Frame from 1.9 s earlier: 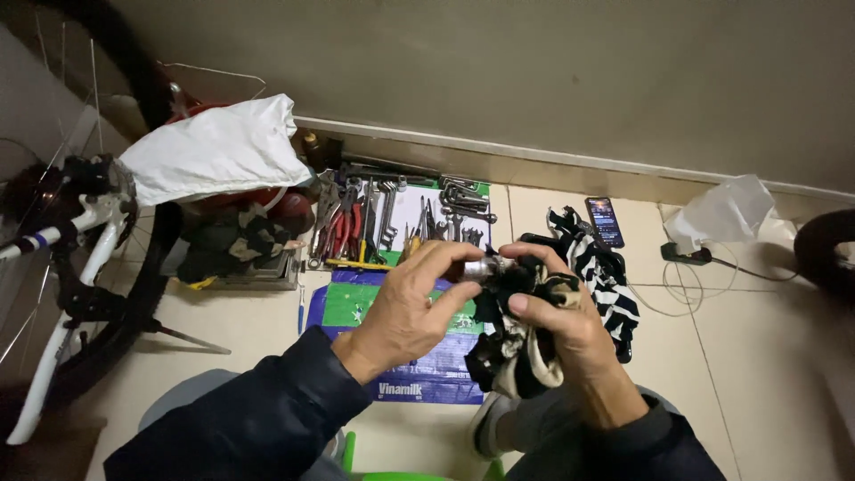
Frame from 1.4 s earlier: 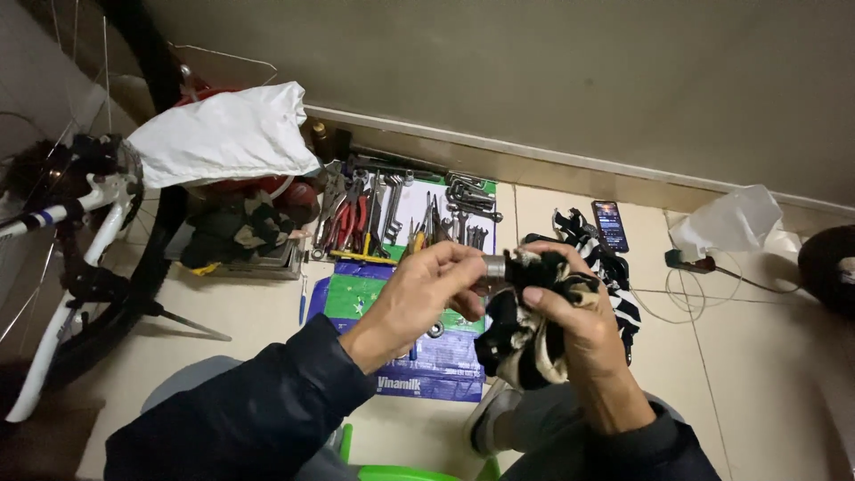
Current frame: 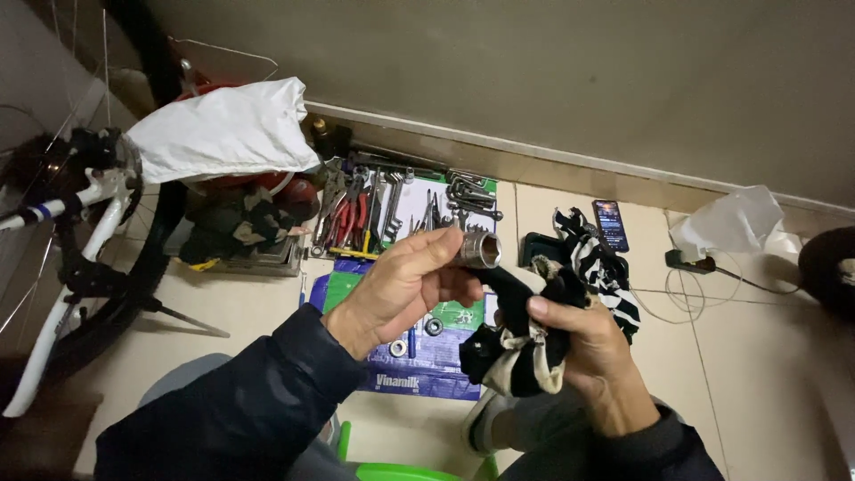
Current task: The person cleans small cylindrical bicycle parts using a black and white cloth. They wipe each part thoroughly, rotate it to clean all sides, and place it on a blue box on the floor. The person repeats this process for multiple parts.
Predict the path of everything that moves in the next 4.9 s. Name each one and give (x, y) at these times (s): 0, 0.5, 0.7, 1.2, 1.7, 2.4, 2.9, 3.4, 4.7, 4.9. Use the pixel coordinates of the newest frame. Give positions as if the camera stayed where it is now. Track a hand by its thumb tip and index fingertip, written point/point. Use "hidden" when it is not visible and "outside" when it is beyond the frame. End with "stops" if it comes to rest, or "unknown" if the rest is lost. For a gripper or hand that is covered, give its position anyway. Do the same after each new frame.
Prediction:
silver cylindrical metal socket: (480, 250) (478, 249) (488, 263) (486, 268) (488, 272) (479, 276) (489, 278) (490, 291) (483, 274) (480, 280)
black and cream striped rag: (524, 327) (527, 350) (534, 364) (525, 343) (524, 344) (514, 319) (520, 348) (519, 334) (536, 327) (533, 316)
left hand: (451, 233)/(483, 251) (450, 240)/(478, 236) (463, 257)/(488, 250) (464, 256)/(488, 258) (463, 254)/(487, 262) (463, 256)/(473, 282) (478, 296)/(490, 266) (488, 300)/(495, 292) (466, 259)/(477, 284) (465, 251)/(468, 291)
right hand: (536, 309)/(525, 288) (523, 321)/(516, 311) (524, 333)/(491, 310) (530, 295)/(514, 280) (534, 316)/(522, 290) (500, 341)/(479, 283) (505, 330)/(493, 301) (506, 348)/(491, 310) (546, 309)/(533, 270) (538, 321)/(534, 273)

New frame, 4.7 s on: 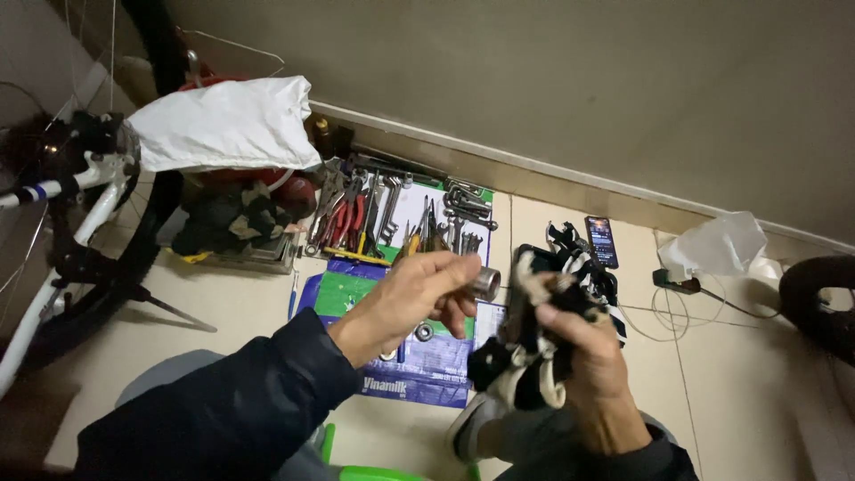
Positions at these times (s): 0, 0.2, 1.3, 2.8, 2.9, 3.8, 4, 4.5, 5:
silver cylindrical metal socket: (485, 282) (482, 287) (489, 296) (484, 283) (475, 280) (492, 298) (480, 305) (495, 314) (481, 289)
black and cream striped rag: (532, 337) (531, 327) (523, 327) (517, 338) (521, 330) (520, 350) (518, 339) (525, 331) (513, 303)
left hand: (470, 266)/(478, 291) (470, 258)/(468, 298) (483, 275)/(482, 307) (487, 307)/(492, 275) (483, 295)/(482, 279) (489, 286)/(478, 286) (487, 282)/(477, 284) (492, 299)/(496, 315) (476, 273)/(488, 286)
right hand: (544, 320)/(531, 280) (537, 332)/(535, 284) (516, 319)/(505, 288) (521, 298)/(510, 296) (545, 288)/(523, 284) (496, 323)/(492, 282) (481, 338)/(494, 276) (530, 286)/(505, 265) (562, 289)/(516, 278)

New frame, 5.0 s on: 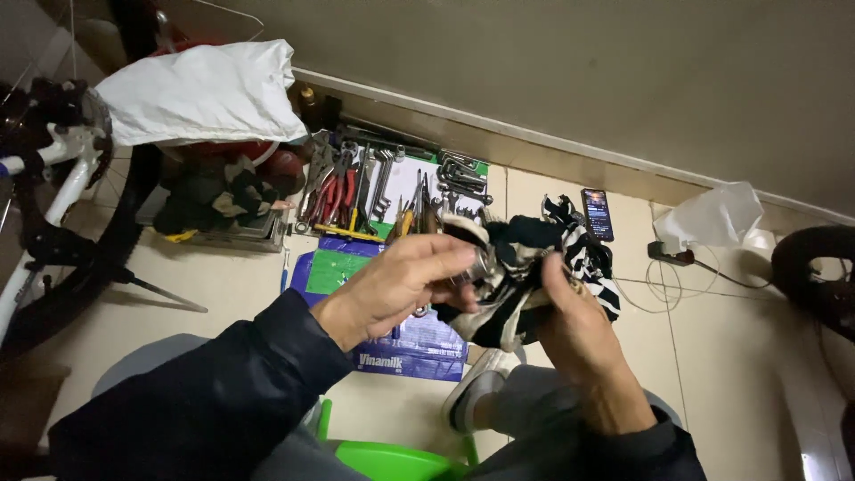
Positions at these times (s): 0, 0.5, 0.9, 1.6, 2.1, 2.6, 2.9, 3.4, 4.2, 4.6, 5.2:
black and cream striped rag: (508, 281) (523, 283) (512, 261) (509, 283) (510, 276) (507, 290) (503, 292) (506, 288) (510, 290) (501, 313) (499, 304)
left hand: (470, 250)/(481, 264) (465, 245)/(472, 250) (477, 266)/(484, 271) (472, 258)/(472, 286) (473, 273)/(471, 279) (471, 273)/(473, 282) (475, 285)/(470, 279) (471, 286)/(469, 279) (469, 286)/(472, 289) (485, 299)/(481, 284) (471, 288)/(470, 288)
right hand: (559, 265)/(510, 255) (568, 266)/(545, 252) (499, 310)/(493, 299) (497, 304)/(497, 301) (498, 315)/(500, 286) (498, 319)/(500, 302) (499, 329)/(502, 289) (496, 320)/(501, 299) (495, 324)/(493, 304) (513, 296)/(504, 270) (503, 306)/(502, 288)

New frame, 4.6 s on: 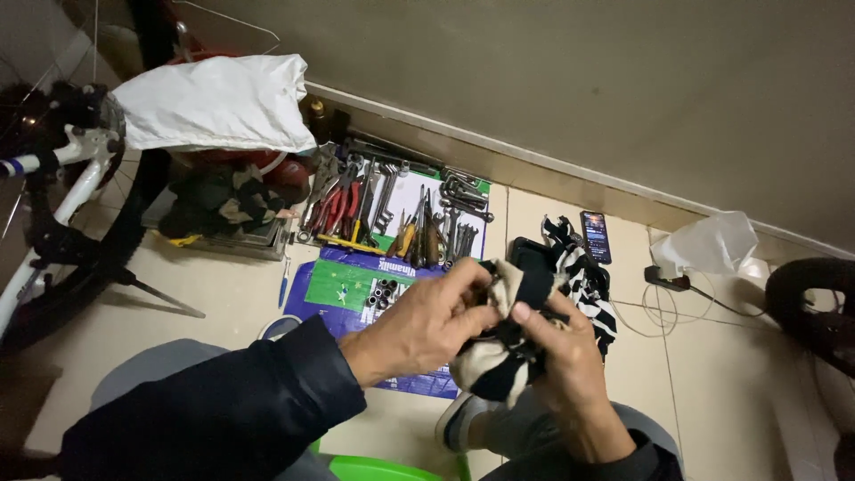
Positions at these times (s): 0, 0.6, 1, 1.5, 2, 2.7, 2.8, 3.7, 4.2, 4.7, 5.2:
silver cylindrical metal socket: hidden hidden hidden hidden hidden hidden hidden (483, 293) (484, 304) (493, 304) (487, 317)
black and cream striped rag: (505, 329) (504, 320) (505, 318) (506, 331) (508, 296) (511, 305) (507, 310) (511, 317) (513, 337) (508, 348) (509, 337)
left hand: (493, 315)/(489, 300) (478, 303)/(477, 303) (481, 310)/(480, 299) (488, 329)/(482, 325) (472, 286)/(475, 308) (477, 281)/(475, 297) (479, 285)/(474, 291) (469, 277)/(478, 295) (474, 283)/(478, 306) (486, 309)/(480, 292) (482, 299)/(470, 312)
right hand: (518, 313)/(510, 287) (508, 323)/(508, 304) (509, 324)/(507, 304) (518, 308)/(511, 290) (500, 332)/(503, 321) (508, 319)/(509, 287) (508, 319)/(506, 297) (529, 321)/(520, 314) (513, 331)/(518, 306) (516, 316)/(517, 311) (517, 322)/(515, 312)

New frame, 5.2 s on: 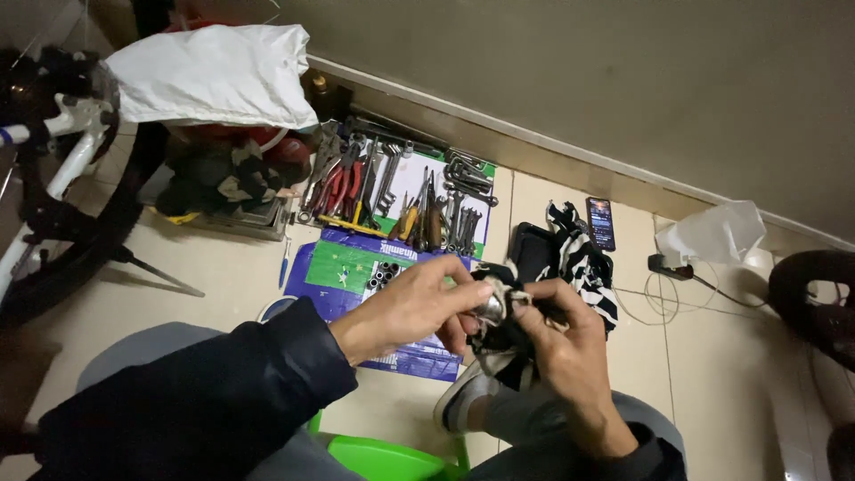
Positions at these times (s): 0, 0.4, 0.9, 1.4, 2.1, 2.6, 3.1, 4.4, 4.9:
silver cylindrical metal socket: (489, 307) (485, 274) (484, 292) (493, 283) (489, 283) (486, 283) (486, 296) (491, 259) (483, 264)
black and cream striped rag: (510, 327) (526, 305) (511, 330) (509, 338) (502, 315) (504, 334) (512, 323) (509, 307) (506, 295)
left hand: (485, 288)/(471, 301) (487, 289)/(477, 260) (480, 271)/(481, 291) (481, 306)/(481, 275) (488, 279)/(478, 284) (490, 298)/(478, 279) (484, 278)/(483, 293) (482, 270)/(498, 259) (484, 259)/(491, 258)
right hand: (519, 313)/(517, 302) (558, 276)/(560, 268) (517, 322)/(519, 269) (529, 294)/(521, 274) (506, 313)/(507, 265) (511, 309)/(511, 277) (511, 322)/(511, 278) (509, 302)/(518, 276) (488, 300)/(502, 283)

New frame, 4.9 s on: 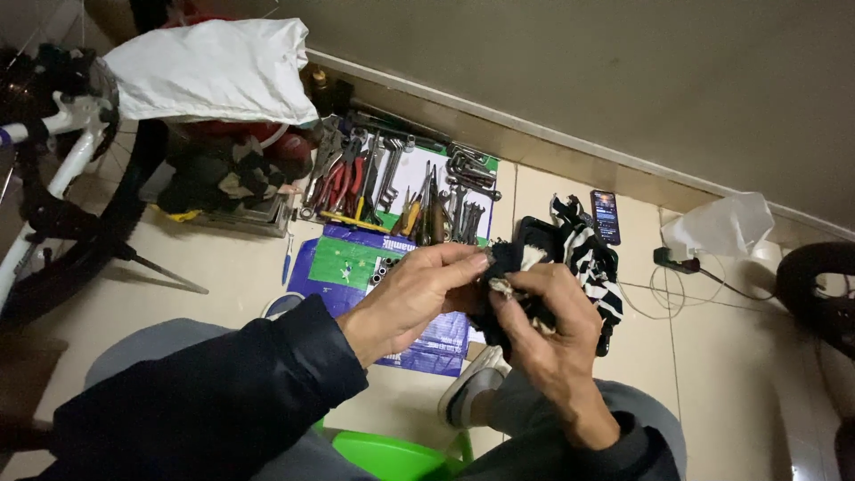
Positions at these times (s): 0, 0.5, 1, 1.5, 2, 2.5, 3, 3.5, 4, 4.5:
silver cylindrical metal socket: (485, 261) (487, 260) (493, 268) (490, 258) (490, 253) (493, 264) (487, 254) (473, 248) hidden hidden
black and cream striped rag: (509, 293) (515, 290) (522, 295) (511, 305) (509, 299) (519, 300) (517, 288) (518, 278) (507, 267) (506, 270)
left hand: (486, 256)/(494, 255) (484, 252)/(494, 248) (483, 261)/(496, 251) (477, 250)/(492, 239) (485, 253)/(492, 245) (489, 261)/(500, 255) (482, 256)/(498, 245) (464, 244)/(480, 241) (460, 242)/(476, 250) (458, 245)/(472, 249)
right hand: (490, 298)/(504, 280) (502, 289)/(530, 251) (520, 281)/(526, 266) (506, 285)/(513, 271) (501, 289)/(509, 272) (523, 269)/(529, 256) (517, 262)/(523, 245) (506, 256)/(514, 239) (492, 264)/(504, 243) (487, 268)/(495, 242)

